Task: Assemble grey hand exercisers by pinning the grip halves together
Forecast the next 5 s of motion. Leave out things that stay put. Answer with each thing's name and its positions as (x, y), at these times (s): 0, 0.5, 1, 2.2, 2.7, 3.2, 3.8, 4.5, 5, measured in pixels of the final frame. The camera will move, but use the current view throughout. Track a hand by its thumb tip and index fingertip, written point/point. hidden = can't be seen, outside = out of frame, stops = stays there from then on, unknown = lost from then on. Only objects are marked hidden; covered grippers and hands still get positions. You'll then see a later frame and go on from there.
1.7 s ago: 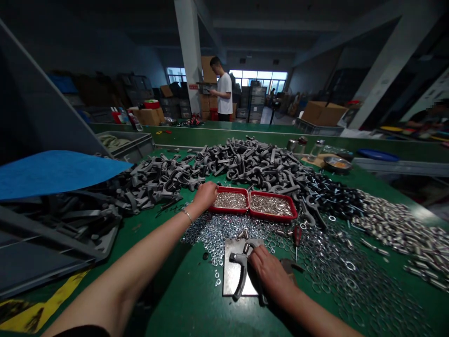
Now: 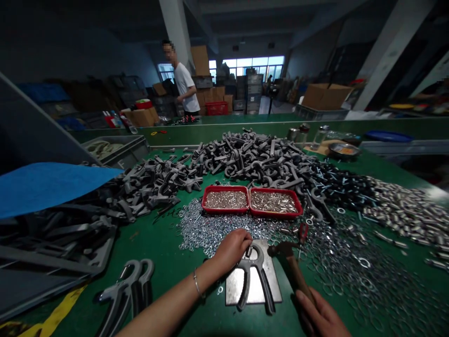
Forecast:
assembled grey hand exerciser: (253, 271) (253, 269) (253, 270) (252, 271) (224, 274) (89, 295) (107, 294) stops
wooden-handled claw hammer: (295, 274) (296, 273) (296, 269) (277, 255) (291, 272) (304, 289) stops
steel coil spring with slider: hidden hidden hidden hidden hidden hidden (287, 237) (275, 249) (273, 265)
left hand: (249, 241)/(253, 245) (249, 240)/(251, 244) (250, 247)/(252, 251) (238, 260)/(242, 262) (214, 267)/(215, 264) (140, 269)/(154, 253) (193, 259)/(200, 252) (230, 274)/(233, 274) (271, 281)/(275, 282)
right hand: (300, 289)/(292, 285) (297, 287)/(290, 286) (293, 286)/(289, 288) (284, 267)/(289, 278) unknown

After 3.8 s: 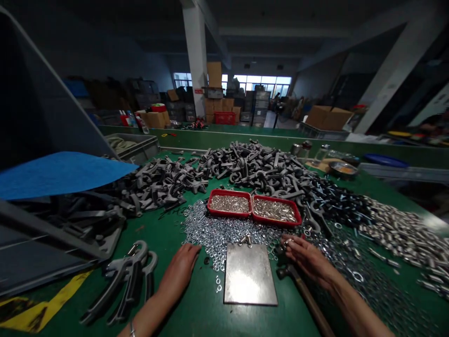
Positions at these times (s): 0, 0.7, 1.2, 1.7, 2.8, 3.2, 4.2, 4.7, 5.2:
grey T-shaped grip half: hidden hidden hidden hidden hidden hidden (179, 205) (201, 217) (249, 292)
steel coil spring with slider: (286, 243) (274, 253) (272, 265) (268, 273) (264, 299) (263, 281) (250, 277) (286, 294) (271, 295)
left hand: (195, 256)/(202, 251) (231, 271)/(234, 271) (269, 280)/(273, 281) (267, 287)/(271, 289) (261, 301)/(261, 299) (255, 298)/(262, 296) (187, 204)/(185, 200) (203, 225)/(205, 213) (256, 295)/(250, 277)
right hand: (287, 241)/(283, 238) (280, 244)/(279, 250) (275, 268)/(275, 272) (274, 265)/(267, 267) (268, 300)/(267, 301) (264, 279)/(262, 273) (251, 281)/(247, 276) (286, 294)/(281, 289) (270, 296)/(266, 287)

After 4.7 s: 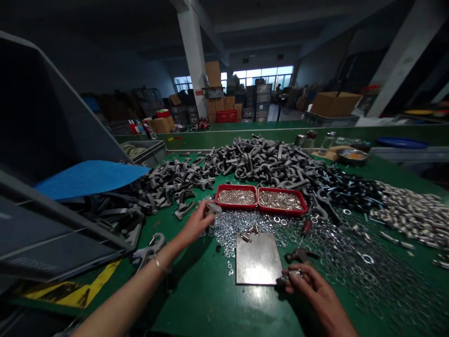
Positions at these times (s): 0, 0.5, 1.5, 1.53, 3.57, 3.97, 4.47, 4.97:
grey T-shaped grip half: (211, 209) (259, 271) (248, 256) (248, 256) (259, 260) (262, 269) (255, 267) (258, 271)
steel coil spring with slider: (294, 273) (278, 272) (242, 247) (244, 248) (251, 247) (252, 253) (241, 251) (250, 250)
adjusting screw with black knob: hidden hidden hidden hidden (372, 212) (275, 252) (269, 266) (269, 277)
left hand: (214, 217)/(215, 205) (265, 274)/(260, 260) (252, 245)/(255, 255) (253, 246)/(257, 255) (260, 246)/(263, 258) (261, 252)/(265, 254) (249, 251)/(255, 257) (259, 253)/(261, 261)
right hand: (293, 272)/(289, 269) (277, 272)/(274, 267) (283, 244)/(279, 242) (280, 248)/(275, 246) (366, 213)/(363, 212) (280, 259)/(280, 249) (270, 269)/(271, 260) (269, 286)/(264, 279)

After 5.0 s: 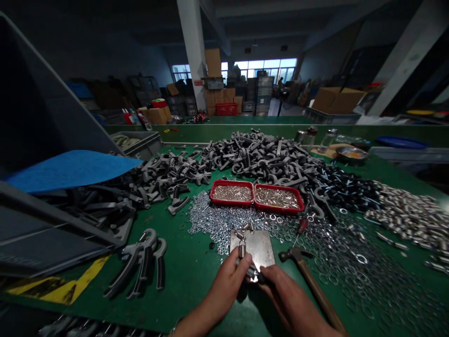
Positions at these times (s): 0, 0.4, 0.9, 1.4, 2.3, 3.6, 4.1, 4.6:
grey T-shaped grip half: (249, 271) (252, 276) (249, 284) (248, 285) (252, 277) (251, 276) (255, 279) (259, 290)
steel coil spring with slider: (242, 250) (248, 263) (246, 269) (245, 268) (248, 260) (246, 260) (249, 259) (256, 277)
adjusting screw with black knob: (261, 277) (261, 280) (257, 292) (258, 288) (260, 281) (258, 282) (262, 283) hidden
left hand: (251, 253)/(253, 261) (253, 264)/(252, 270) (250, 271)/(248, 280) (250, 274)/(247, 281) (251, 264)/(255, 265) (248, 263)/(253, 265) (253, 263)/(256, 266) (261, 277)/(263, 278)
right hand: (260, 287)/(256, 280) (260, 268)/(255, 299) (256, 278)/(248, 313) unknown

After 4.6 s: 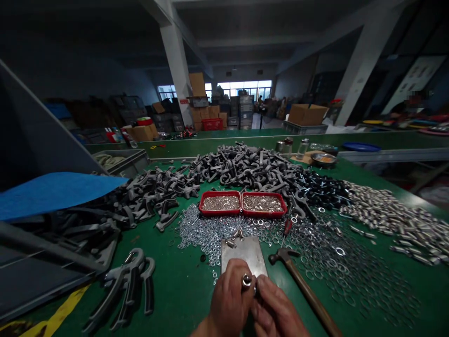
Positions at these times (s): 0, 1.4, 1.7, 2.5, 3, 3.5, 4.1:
wooden-handled claw hammer: (300, 284) hidden (285, 262) (287, 265) (283, 263) (277, 264) (277, 254)
grey T-shaped grip half: (250, 294) (238, 257) stops
steel coil spring with slider: (246, 282) (250, 253) (250, 253) (250, 253) (250, 253) (250, 250) (250, 254)
left hand: (249, 279)/(252, 281) (256, 205)/(253, 201) (254, 204)/(251, 200) (248, 213)/(250, 211) (239, 245)/(240, 245) (244, 270)/(235, 237) (241, 271)/(236, 240)

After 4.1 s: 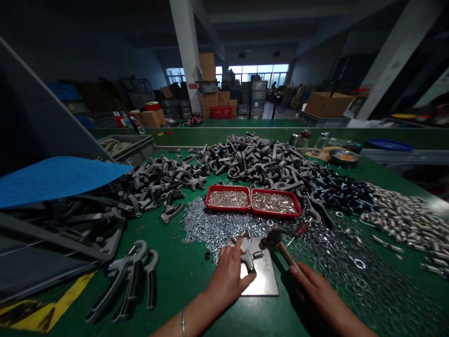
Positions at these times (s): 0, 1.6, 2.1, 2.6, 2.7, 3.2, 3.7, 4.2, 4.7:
wooden-handled claw hammer: (290, 261) hidden (308, 283) stops
grey T-shaped grip half: (246, 258) hidden hidden (281, 331) (280, 333) (272, 327) (268, 334) (260, 329) (265, 333)
steel coil spring with slider: (257, 255) hidden hidden (273, 296) (272, 300) (271, 292) (268, 298) (262, 293) (269, 299)
grey hooked grip half: hidden (252, 170) (235, 213) (228, 312) outside (237, 317) (239, 316) (242, 311) (251, 305)
left hand: (248, 272)/(244, 240) (253, 172)/(253, 169) (226, 215)/(229, 207) (225, 321)/(221, 296) outside/(227, 323) (249, 291)/(243, 297) (248, 284)/(245, 290) (251, 286)/(249, 293) (254, 296)/(255, 298)

